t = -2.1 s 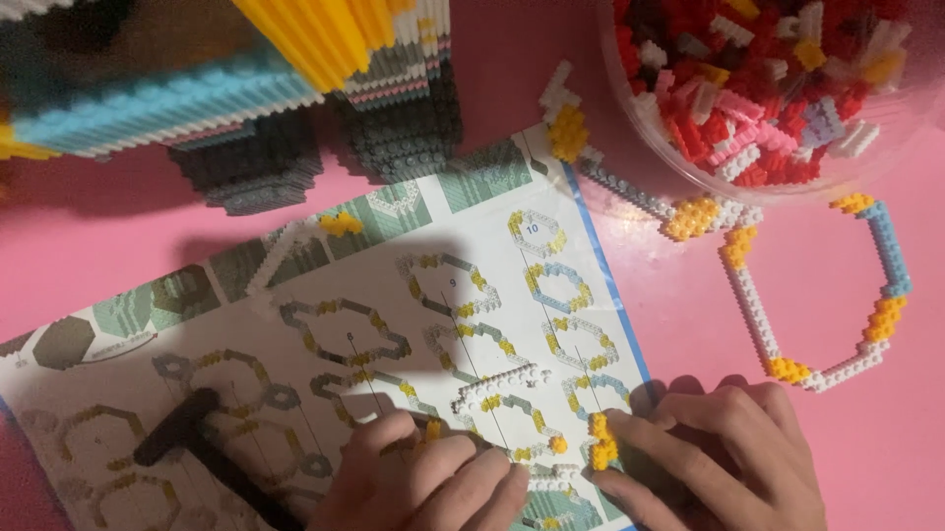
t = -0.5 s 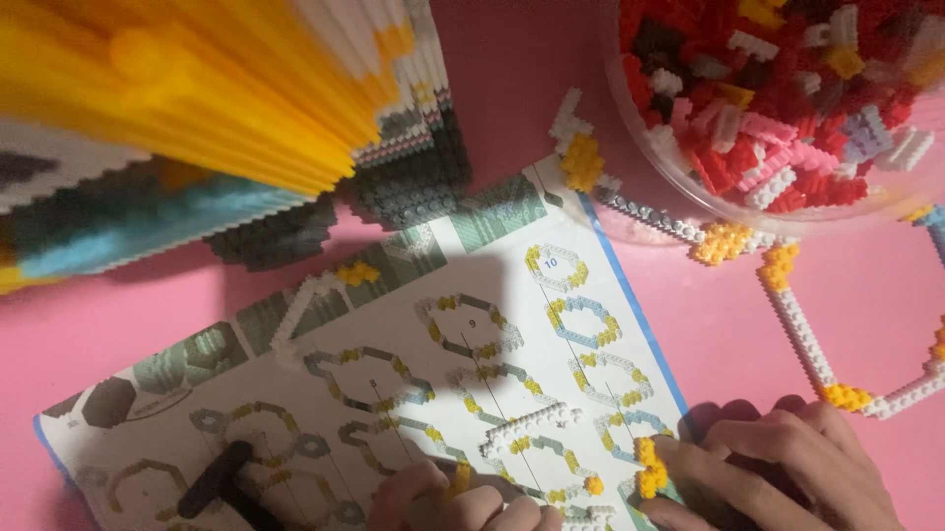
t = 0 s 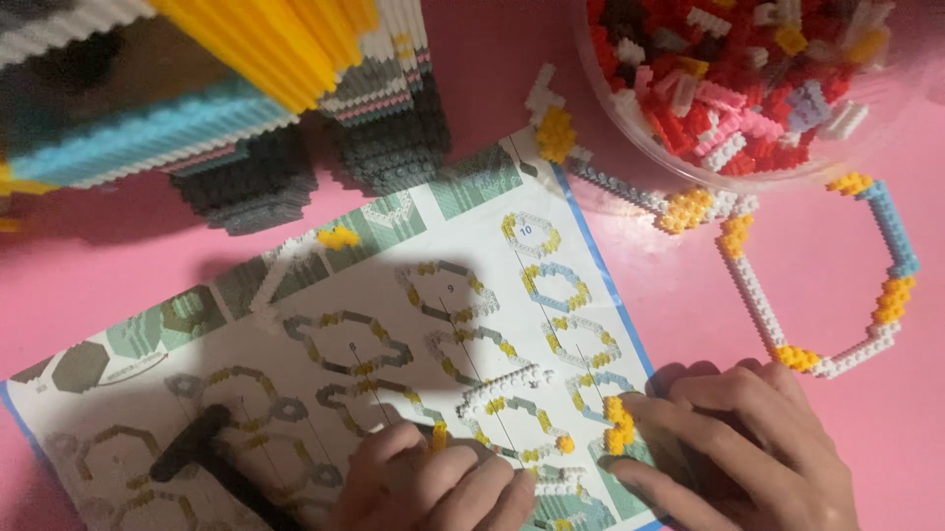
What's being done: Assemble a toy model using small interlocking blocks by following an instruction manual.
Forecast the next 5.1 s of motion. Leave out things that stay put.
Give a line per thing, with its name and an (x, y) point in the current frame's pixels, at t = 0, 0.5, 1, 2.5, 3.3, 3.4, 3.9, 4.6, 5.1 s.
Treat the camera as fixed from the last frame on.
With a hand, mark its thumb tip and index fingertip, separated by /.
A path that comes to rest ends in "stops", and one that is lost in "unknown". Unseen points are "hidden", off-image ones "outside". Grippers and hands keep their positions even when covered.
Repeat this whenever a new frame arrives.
yellow stepped block cluster: (617, 425) (614, 438) outside (491, 487) (542, 385) (562, 356) (581, 357) stops
small yellow block: hidden hidden hidden hidden (633, 441) (604, 438) (582, 441) (587, 446) (594, 442)
short white block strip: (558, 479) (558, 479) (558, 479) (558, 479) (558, 479) (558, 479) (558, 479) (542, 455) (552, 456)
left hand: (527, 487)/(523, 479) (529, 483)/(511, 492) (573, 526)/(547, 472) (489, 447)/(479, 468) (558, 384)/(538, 354) (573, 344)/(544, 322) (589, 366)/(584, 326) (519, 447)/(488, 462) (525, 464)/(482, 497)
right hand: (615, 463)/(630, 407) (596, 482)/(632, 413) outside/(608, 498) (507, 476)/(516, 465) (614, 440)/(636, 431) (603, 443)/(614, 423) (570, 465)/(581, 412) (577, 466)/(586, 436) (607, 464)/(592, 432)

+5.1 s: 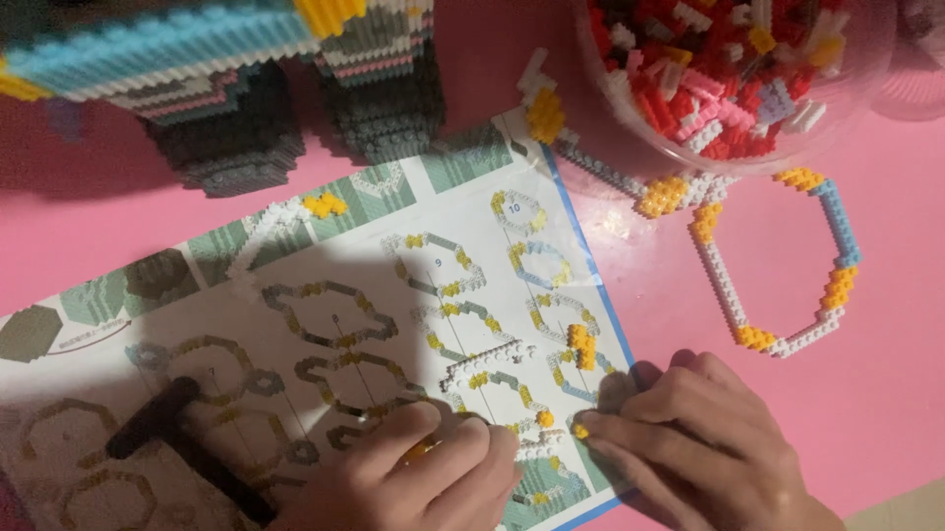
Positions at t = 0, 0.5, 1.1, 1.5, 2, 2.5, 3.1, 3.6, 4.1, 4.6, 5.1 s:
yellow stepped block cluster: (582, 345) (582, 345) (582, 345) (582, 345) (582, 345) (582, 345) (582, 345) (582, 345) (590, 391) (585, 414) (571, 416)
small yellow block: (580, 431) (568, 425) (565, 422) (563, 420) (562, 418) (562, 420) (562, 421) (569, 439) (575, 448) (562, 448) (563, 436)
left hand: (517, 451)/(471, 486) (527, 445)/(468, 504) (528, 440)/(474, 480) (526, 433)/(462, 480) (520, 433)/(465, 474) (513, 439)/(519, 452) (548, 446)/(532, 427) (537, 457)/(532, 468) (570, 462)/(563, 449) (556, 447)/(526, 472) (555, 444)/(536, 446)
right hand: (593, 451)/(578, 421) (596, 442)/(570, 409) (592, 435)/(569, 410) (583, 435)/(567, 407) (580, 440)/(572, 416) (569, 442)/(561, 411) (571, 459)/(569, 413) (597, 450)/(590, 384) (589, 427)/(597, 372) (594, 465)/(597, 403) (580, 458)/(587, 400)

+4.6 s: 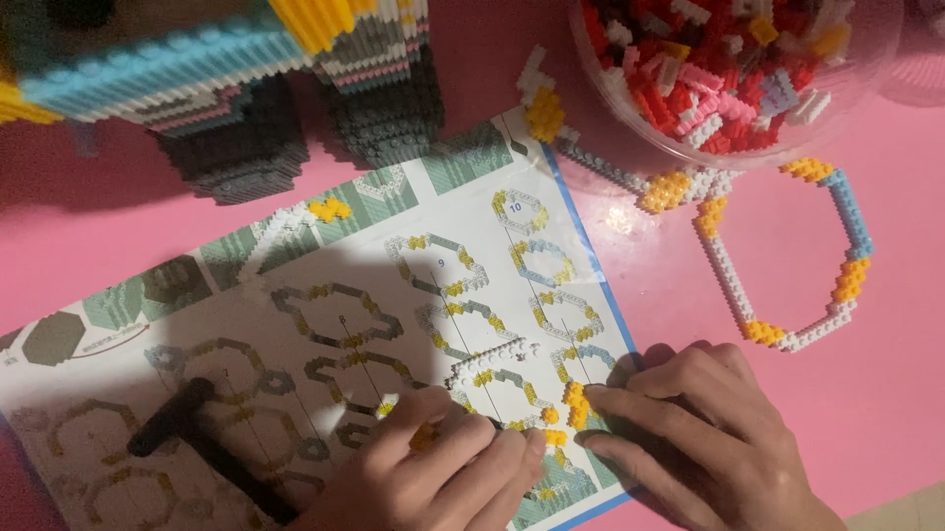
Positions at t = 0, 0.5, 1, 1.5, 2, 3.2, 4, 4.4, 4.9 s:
yellow stepped block cluster: (576, 404) (564, 407) (572, 376) (535, 361) stops
small yellow block: (555, 438) (555, 426) (554, 433) (553, 442) (553, 435) (530, 432) stops
left hand: (549, 438)/(519, 462) (547, 434)/(529, 437) (548, 429)/(516, 451) (538, 430)/(485, 481) (538, 426)/(514, 450) (516, 426)/(504, 421) (511, 419)/(506, 410) (512, 426)/(507, 412) (508, 419)/(501, 411)
right hand: (588, 455)/(591, 393) (574, 449)/(580, 391) (600, 435)/(578, 372) (583, 455)/(569, 417) (590, 452)/(570, 423) (568, 456)/(545, 418) stops

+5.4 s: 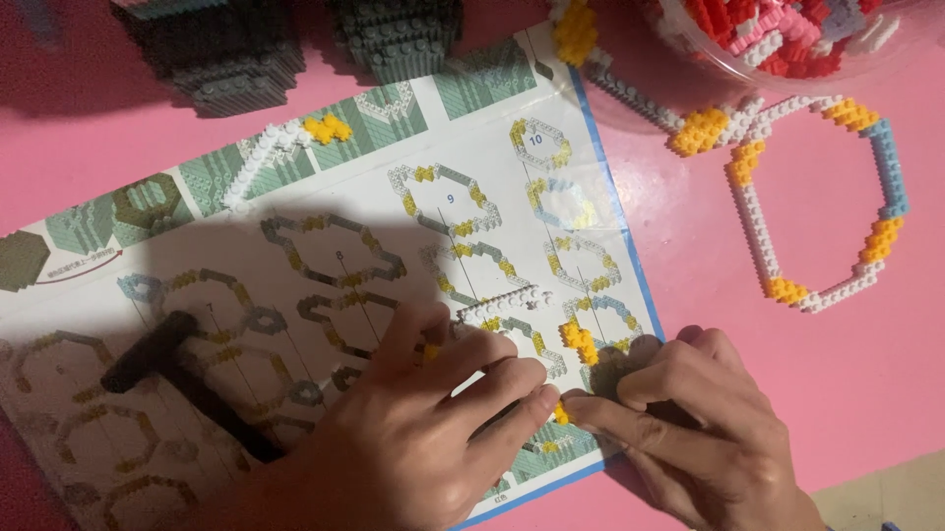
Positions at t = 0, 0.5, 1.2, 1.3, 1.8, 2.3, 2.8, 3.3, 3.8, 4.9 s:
yellow stepped block cluster: (579, 341) (579, 341) (579, 341) (579, 341) (579, 341) (601, 370) (600, 378) (605, 370) (581, 363) (566, 363)
small yellow block: (561, 413) (557, 411) (563, 406) (563, 401) (565, 394) (568, 395) (573, 389) (570, 387) (573, 388) hidden
left hand: (551, 405)/(537, 397) (538, 407)/(514, 408) (529, 391)/(531, 390) (523, 396)/(536, 384) (559, 423)/(535, 400) (577, 438)/(529, 398) (570, 425)/(560, 379) (568, 430)/(546, 378) (566, 423)/(545, 372) (559, 419)/(508, 404)
right hand: (594, 446)/(572, 402) (572, 427)/(582, 393) (565, 527)/(600, 454) unknown

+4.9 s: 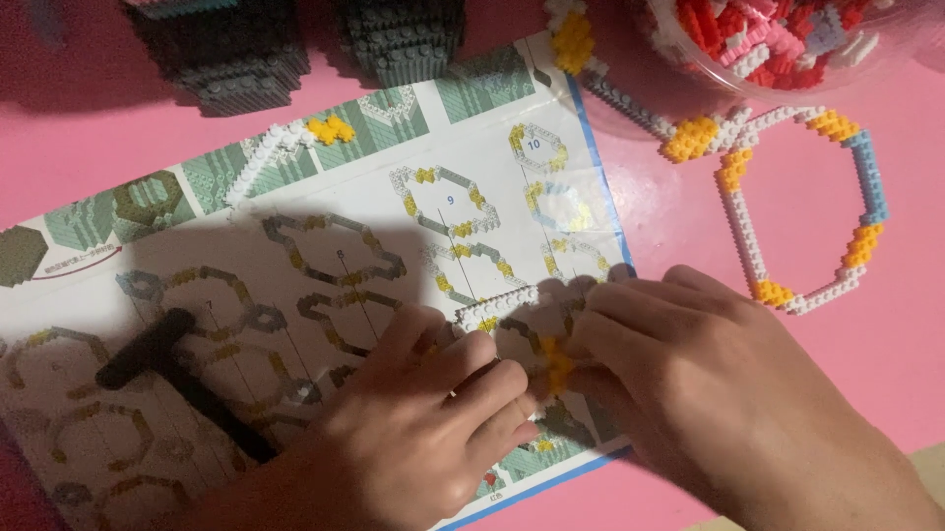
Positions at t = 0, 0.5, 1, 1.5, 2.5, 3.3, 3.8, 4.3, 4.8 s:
yellow stepped block cluster: (557, 361) (554, 359) (555, 376) (559, 387) (564, 381) (558, 367) (558, 369) (555, 363) (552, 363)
long white block strip: (499, 307) (499, 307) (499, 307) (499, 307) (516, 341) (520, 359) stops
short white block strip: hidden (541, 407) (544, 421) (527, 439) (507, 439) (529, 463) (514, 457) (516, 457) (521, 461)
left hand: (550, 417)/(500, 404) (547, 416)/(513, 392) (549, 423)/(533, 393) (512, 434)/(491, 369) (495, 379)/(503, 336) (512, 355)/(499, 363) (519, 365)/(495, 380) (513, 362)/(491, 378) (509, 371)/(490, 375)
right hand: (581, 367)/(605, 374) (575, 353)/(604, 349) (552, 492)/(559, 365) (561, 471)/(570, 375) (531, 438)/(578, 353) (547, 383)/(565, 368) (534, 383)/(561, 371) (536, 378)/(560, 367) (538, 377)/(562, 362)

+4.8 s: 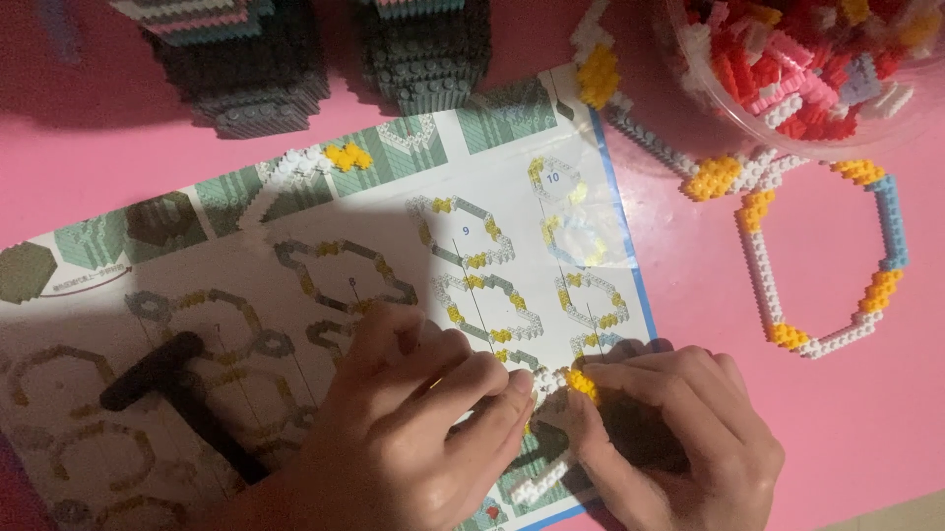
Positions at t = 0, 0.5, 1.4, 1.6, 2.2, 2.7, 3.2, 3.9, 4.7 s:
yellow stepped block cluster: (580, 383) (578, 380) (583, 401) (581, 398) (573, 387) (626, 422) (643, 485) (641, 461) (635, 444)
long white block strip: (543, 382) (542, 378) (543, 377) (543, 376) (541, 377) (566, 418) (596, 493) (593, 455) (592, 447)
short white block strip: (540, 482) (535, 477) (543, 464) (540, 460) (534, 447) (533, 444) (524, 456) (509, 477) (504, 475)
left hand: (536, 390)/(514, 393) (534, 372)/(506, 395) (531, 361)/(512, 386) (520, 369)/(516, 387) (534, 376)/(523, 369) (613, 446)/(589, 395) (641, 501)/(649, 498) (614, 465)/(617, 456) (605, 456)/(605, 453)
right hand: (561, 395)/(586, 380) (555, 396)/(583, 381) (566, 378)/(616, 378) (569, 372)/(605, 368) (558, 396)/(620, 378) (615, 444)/(615, 434) (634, 504)/(636, 453) (629, 470)/(634, 444) (620, 453)/(628, 440)

